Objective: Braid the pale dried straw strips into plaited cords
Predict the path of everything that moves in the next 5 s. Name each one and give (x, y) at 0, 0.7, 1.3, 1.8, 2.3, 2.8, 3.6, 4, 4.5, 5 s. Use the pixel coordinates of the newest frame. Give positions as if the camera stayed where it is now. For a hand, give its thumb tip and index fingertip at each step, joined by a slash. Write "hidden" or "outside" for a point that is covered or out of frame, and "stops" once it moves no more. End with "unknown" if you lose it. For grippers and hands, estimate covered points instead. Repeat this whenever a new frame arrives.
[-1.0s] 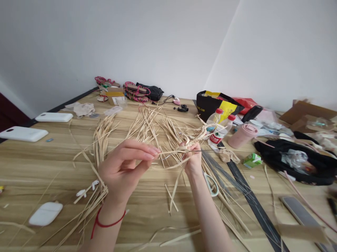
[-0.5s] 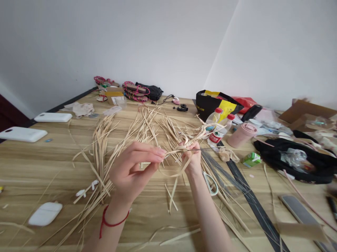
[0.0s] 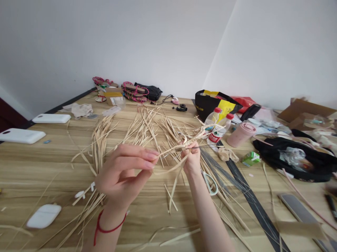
braided straw piece with loose strip ends: (191, 141) (191, 142) (190, 141) (185, 140) (171, 144) (173, 146) (183, 144) (178, 142) (177, 142) (170, 143)
left hand: (155, 161)/(152, 169) (161, 161)/(157, 168) (162, 159)/(161, 167) (164, 161)/(162, 159) (165, 166)/(156, 164) (163, 160)/(164, 159) (151, 143)/(152, 141) (165, 150)/(164, 156) (168, 153)/(165, 151) (162, 156)/(167, 150)
right hand: (184, 148)/(189, 149) (185, 148)/(189, 149) (182, 149)/(188, 150) (173, 154)/(180, 154) (167, 163)/(174, 160) (171, 158)/(177, 157) (183, 151)/(184, 151) (172, 152)/(179, 153) (174, 152)/(180, 152) (172, 150)/(175, 154)

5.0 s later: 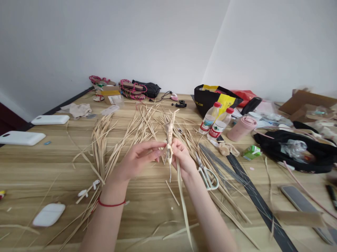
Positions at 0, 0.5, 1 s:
left hand: (162, 153)/(166, 146) (167, 151)/(166, 148) (168, 148)/(165, 150)

